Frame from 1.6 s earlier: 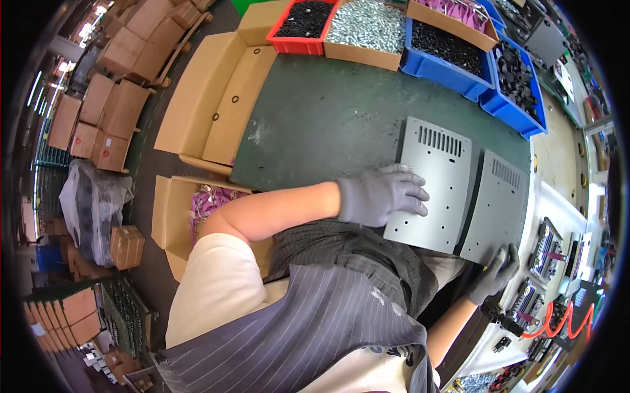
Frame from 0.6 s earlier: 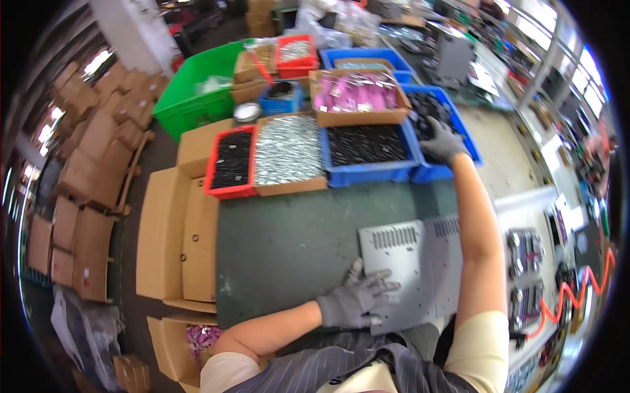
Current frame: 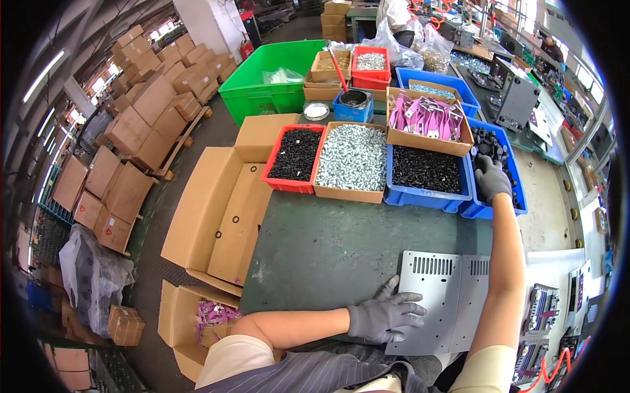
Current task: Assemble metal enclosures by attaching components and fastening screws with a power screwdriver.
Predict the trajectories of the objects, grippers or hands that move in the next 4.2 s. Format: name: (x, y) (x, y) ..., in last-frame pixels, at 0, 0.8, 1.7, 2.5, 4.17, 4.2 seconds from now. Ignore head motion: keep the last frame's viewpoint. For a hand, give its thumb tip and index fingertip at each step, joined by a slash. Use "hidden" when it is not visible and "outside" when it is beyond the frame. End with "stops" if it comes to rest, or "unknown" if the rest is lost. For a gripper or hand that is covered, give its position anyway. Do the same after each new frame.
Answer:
left hand: (401, 339)/(421, 323) (408, 336)/(426, 322) (406, 332)/(422, 319) (404, 324)/(424, 303) (440, 292)/(454, 274) (439, 293)/(453, 275)
right hand: (482, 172)/(485, 157) (493, 165)/(495, 160) (486, 172)/(490, 167) (449, 279)/(451, 266) (498, 294)/(505, 280) (498, 292)/(503, 278)

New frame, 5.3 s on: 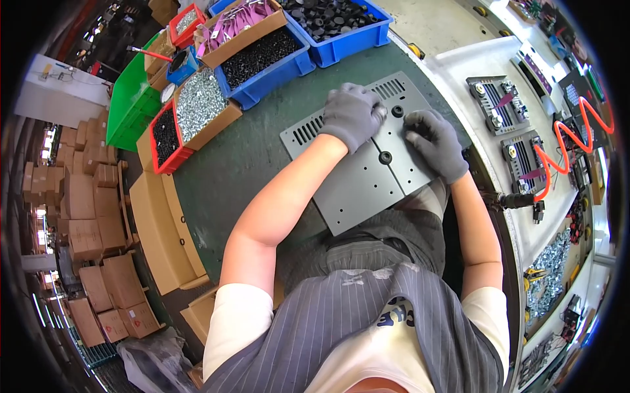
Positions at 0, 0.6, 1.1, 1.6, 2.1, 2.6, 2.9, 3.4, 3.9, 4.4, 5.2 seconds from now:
pneumatic power screwdriver: (507, 201) (507, 201) (507, 201) (507, 201) (473, 198) (475, 201) (475, 200) (547, 204) (365, 147) (387, 182) (420, 196)
handful of silver screws: hidden hidden hidden hidden (199, 101) (184, 100) (185, 102) (201, 138) (317, 197) (332, 200) (346, 205)
left hand: (386, 109)/(377, 104) (298, 130)/(293, 114) (301, 127)/(300, 118) (195, 90)/(191, 87) (205, 97)/(200, 95) (181, 88)/(185, 84) (177, 89)/(181, 83) (188, 119)/(204, 114) (311, 168)/(334, 170) (326, 166)/(351, 180) (345, 164)/(367, 193)
right hand: (414, 135)/(412, 119) (404, 93)/(399, 91) (400, 101)/(390, 104) (493, 217)/(491, 213) (492, 208)/(497, 197) (488, 210)/(493, 193) (486, 207)/(491, 190) (584, 202)/(580, 103) (359, 144)/(383, 96) (405, 178)/(430, 144) (457, 185)/(480, 152)

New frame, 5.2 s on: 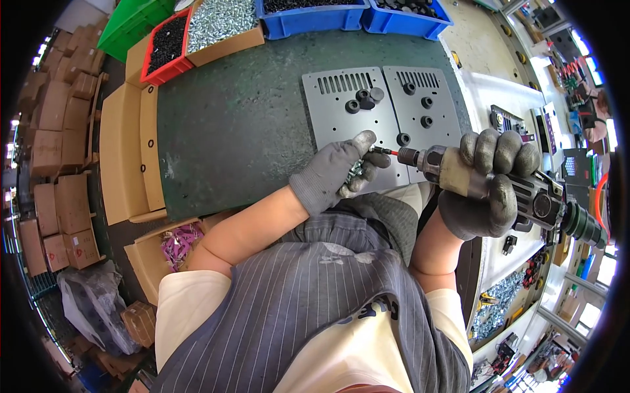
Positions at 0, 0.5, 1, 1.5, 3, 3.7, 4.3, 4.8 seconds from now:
pneumatic power screwdriver: (497, 187) (490, 159) (454, 78) (340, 6) (492, 119) (509, 220) (510, 120) (442, 50)
handful of silver screws: (355, 171) (337, 129) hidden hidden (333, 144) (367, 200) hidden hidden
round black rubber foot: (362, 95) (362, 95) (305, 78) (316, 89) stops
round black rubber foot: (352, 106) (352, 106) (352, 106) (352, 106) (352, 106) (352, 106) (394, 112) (382, 110)
left hand: (370, 130)/(379, 166) (358, 116)/(369, 133) (309, 83)/(307, 70) (322, 91)/(317, 81) (344, 110)/(360, 114) (380, 174)/(403, 178) (386, 116)/(389, 100) (388, 121)/(386, 110)
right hand: (503, 190)/(524, 171) (517, 162)/(521, 119) (447, 68)/(450, 44) (307, 24)/(315, 12) (486, 127)/(479, 72) (504, 238)/(522, 179) (501, 115)/(496, 89) (410, 66)/(412, 54)

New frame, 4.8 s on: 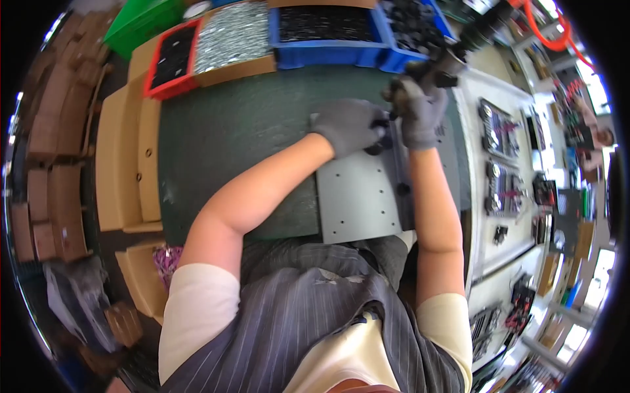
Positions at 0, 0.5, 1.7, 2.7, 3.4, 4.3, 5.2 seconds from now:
pneumatic power screwdriver: (438, 69) (463, 62) (500, 154) (477, 69) (431, 41) (483, 123) (501, 154)
handful of silver screws: hidden hidden (377, 157) hidden hidden (329, 116) (347, 146)
round black rubber foot: (380, 122) hidden (375, 93) stops
round black rubber foot: (413, 114) (413, 114) (413, 114) (392, 89) stops
left hand: (385, 134)/(384, 124) (406, 98)/(406, 89) (394, 121)/(398, 157) (394, 101)/(390, 93) (400, 100)/(390, 93) (333, 97)/(343, 91) (361, 118)/(375, 125)
right hand: (408, 81)/(411, 72) (462, 56)/(451, 43) (505, 159)/(512, 115) (462, 63)/(465, 53) (412, 45)/(414, 36) (468, 124)/(470, 92) (498, 157)/(504, 116)

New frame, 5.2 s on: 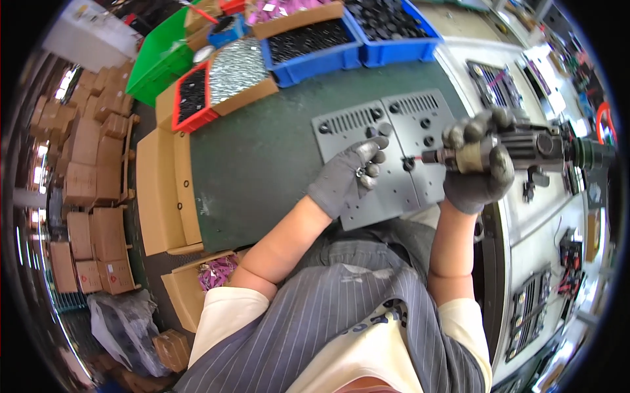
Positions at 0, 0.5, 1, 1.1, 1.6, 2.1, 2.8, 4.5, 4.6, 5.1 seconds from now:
pneumatic power screwdriver: (507, 153) (520, 179) (527, 162) (529, 148) (499, 68) (467, 50) (527, 139) (550, 185) (545, 180) (531, 150)
handful of silver screws: (361, 172) (393, 182) (411, 133) hidden hidden hidden (410, 83) hidden hidden hidden
round black rubber foot: (425, 123) (425, 123) (425, 123) (425, 123) (439, 102) stops
round black rubber foot: (428, 141) (428, 141) (428, 141) (428, 141) (428, 141) (428, 141) (428, 141) (464, 171) (468, 178) (477, 173)
left hand: (369, 142)/(385, 145) (404, 152)/(417, 173) (434, 135)/(425, 132) (428, 125)/(423, 111) (440, 108)/(437, 99) (444, 108)/(438, 99) (416, 67)/(422, 68) (459, 174)/(461, 160) (469, 187)/(470, 176) (473, 184)/(471, 167)
right hand: (503, 159)/(503, 110) (519, 182)/(530, 141) (534, 165)/(529, 131) (530, 145)/(526, 117) (481, 64)/(485, 55) (448, 57)/(449, 52) (511, 140)/(513, 107) (546, 181)/(547, 158) (536, 172)/(542, 152) (500, 155)/(508, 140)

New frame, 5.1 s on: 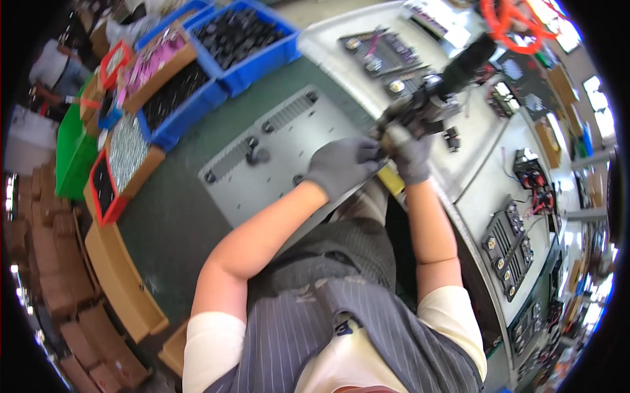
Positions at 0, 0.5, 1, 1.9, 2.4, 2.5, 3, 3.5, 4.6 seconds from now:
pneumatic power screwdriver: (428, 103) (405, 99) (425, 168) (421, 161) (428, 168) (415, 168) (371, 150) (379, 137) (343, 190)
handful of silver screws: hidden (240, 166) (303, 207) (307, 222) hidden hidden hidden (257, 189) (288, 220)
round black rubber foot: (299, 180) (299, 180) (299, 180) (299, 180) (324, 192) (328, 202) (332, 197) (326, 202) (326, 202)
left hand: (378, 165)/(373, 147) (233, 145)/(241, 137) (303, 182)/(319, 176) (306, 190)/(333, 191) (325, 199)/(321, 182) (332, 209)/(329, 192) (338, 204)/(327, 194) (255, 164)/(269, 158) (283, 187)/(306, 194)
right hand: (391, 126)/(397, 105) (380, 123)/(384, 95) (423, 183)/(404, 118) (448, 158)/(419, 120) (429, 172)/(413, 133) (403, 175)/(400, 132) (335, 183)/(334, 146) (347, 165)/(342, 116) (342, 210)/(327, 149)

